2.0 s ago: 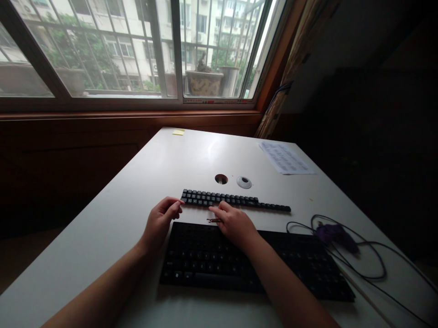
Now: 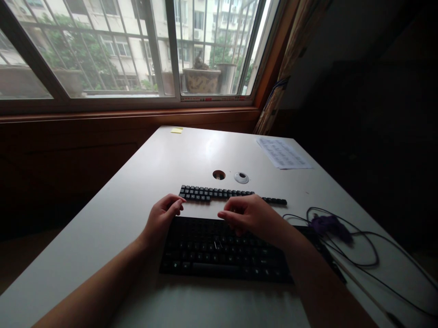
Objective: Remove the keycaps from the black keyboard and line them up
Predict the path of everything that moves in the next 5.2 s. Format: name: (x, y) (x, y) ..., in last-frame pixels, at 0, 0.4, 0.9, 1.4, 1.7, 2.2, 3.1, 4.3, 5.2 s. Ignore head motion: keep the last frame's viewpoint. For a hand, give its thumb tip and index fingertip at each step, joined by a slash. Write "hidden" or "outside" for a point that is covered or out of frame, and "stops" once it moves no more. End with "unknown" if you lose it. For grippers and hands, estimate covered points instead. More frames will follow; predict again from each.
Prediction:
black wire keycap puller: (220, 230) (219, 228) (220, 234) (228, 230) (221, 234) (224, 226) (215, 212) (207, 203) (207, 205)
black keycap: hidden hidden hidden hidden hidden (214, 236) (195, 223) (185, 204) (185, 206)
left hand: (182, 201)/(185, 203) (181, 201)/(185, 203) (182, 201)/(185, 203) (186, 205)/(189, 207) (187, 206)/(189, 208) (187, 207)/(189, 209) (197, 228)/(203, 213) (186, 204)/(187, 200) (186, 205)/(186, 201)
right hand: (220, 216)/(227, 223) (217, 220)/(226, 225) (216, 227)/(230, 232) (230, 219)/(239, 224) (217, 226)/(224, 228) (228, 214)/(232, 218) (219, 203)/(221, 208) (217, 196)/(218, 202) (215, 199)/(216, 205)

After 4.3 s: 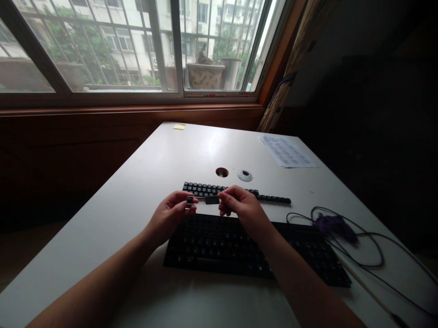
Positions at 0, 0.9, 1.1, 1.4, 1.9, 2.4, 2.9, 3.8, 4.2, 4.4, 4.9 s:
black wire keycap puller: (212, 200) (212, 202) (212, 202) (213, 202) (212, 200) (207, 201) (228, 208) (220, 206) (219, 215) (223, 209) (223, 205)
black keycap: (190, 200) (189, 203) (191, 204) (190, 203) (189, 201) (180, 195) (188, 202) (198, 211) (199, 212) (206, 205) (212, 205)
left hand: (190, 201)/(192, 197) (191, 202)/(190, 198) (193, 203)/(192, 199) (192, 202)/(191, 197) (189, 203)/(191, 198) (180, 197)/(179, 192) (188, 207)/(187, 202) (194, 214)/(190, 202) (194, 216)/(191, 203) (195, 215)/(193, 202) (190, 211)/(192, 202)
right hand: (222, 194)/(222, 200) (220, 196)/(221, 202) (221, 197)/(221, 202) (220, 197)/(221, 201) (221, 195)/(222, 200) (215, 197)/(216, 204) (228, 195)/(236, 195) (212, 206)/(212, 209) (202, 218)/(199, 210) (209, 209)/(207, 204) (224, 208)/(224, 206)

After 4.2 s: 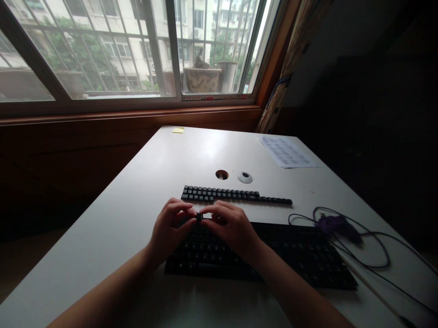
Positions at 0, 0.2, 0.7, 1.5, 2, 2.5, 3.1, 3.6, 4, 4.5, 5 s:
black wire keycap puller: (219, 219) (224, 212) (224, 208) (227, 214) (222, 213) (222, 211) (222, 213) (222, 212) (222, 212) stops
black keycap: (199, 217) (206, 210) (212, 209) (220, 208) (219, 202) (217, 200) stops
left hand: (194, 221)/(190, 208) (195, 220)/(193, 206) (190, 216)/(192, 207) (190, 217)/(193, 209) (190, 218)/(196, 213) (191, 217)/(197, 214) (192, 219)/(198, 216) stops
right hand: (202, 223)/(199, 215) (210, 214)/(207, 208) (225, 211)/(225, 209) (232, 212)/(220, 208) (227, 215)/(218, 202) (224, 214)/(217, 200) (223, 215)/(216, 199) (223, 213)/(217, 198) (224, 214)/(217, 198) (223, 213)/(216, 197) (221, 214)/(213, 198)

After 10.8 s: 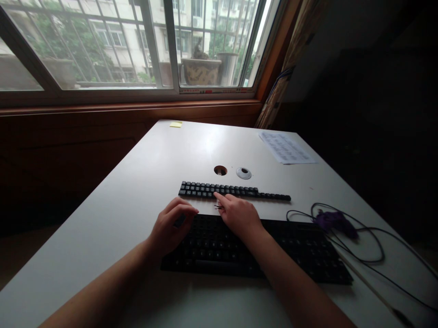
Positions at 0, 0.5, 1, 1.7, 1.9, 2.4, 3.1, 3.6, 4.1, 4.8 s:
black wire keycap puller: (220, 207) (230, 198) (244, 220) (242, 230) (235, 235) (241, 230) (241, 227) (237, 226) (254, 219) (253, 227)
black keycap: hidden hidden hidden hidden hidden (229, 241) (228, 238) (220, 235) (219, 232) (217, 229)
left hand: (191, 217)/(197, 214) (191, 216)/(197, 214) (187, 211)/(195, 209) (191, 220)/(195, 219) (191, 219)/(195, 219) (189, 218)/(194, 218) (188, 218)/(194, 218) (201, 230)/(207, 226) (218, 246)/(221, 233) (217, 229)/(217, 228)
right hand: (221, 206)/(216, 193) (226, 193)/(222, 191) (238, 201)/(243, 216) (240, 227)/(236, 227) (232, 235)/(229, 233) (239, 223)/(236, 225) (244, 215)/(240, 219) (243, 219)/(236, 219) (262, 204)/(252, 212) (248, 225)/(241, 227)

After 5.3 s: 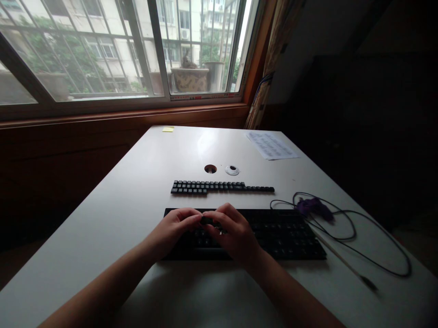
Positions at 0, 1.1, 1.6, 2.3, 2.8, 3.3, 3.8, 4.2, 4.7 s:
black wire keycap puller: (223, 229) (229, 231) (226, 229) (218, 200) (221, 205) (218, 204) stops
black keycap: (204, 220) (204, 223) (204, 221) (214, 200) (214, 200) (211, 195) stops
left hand: (203, 217)/(205, 222) (201, 224)/(201, 223) (202, 222)/(204, 222) (189, 207)/(190, 211) stops
right hand: (209, 227)/(203, 216) (209, 227)/(205, 219) (210, 226)/(206, 219) (217, 202)/(215, 200) (221, 205)/(214, 199) (220, 203)/(211, 193) (216, 201)/(210, 191) stops

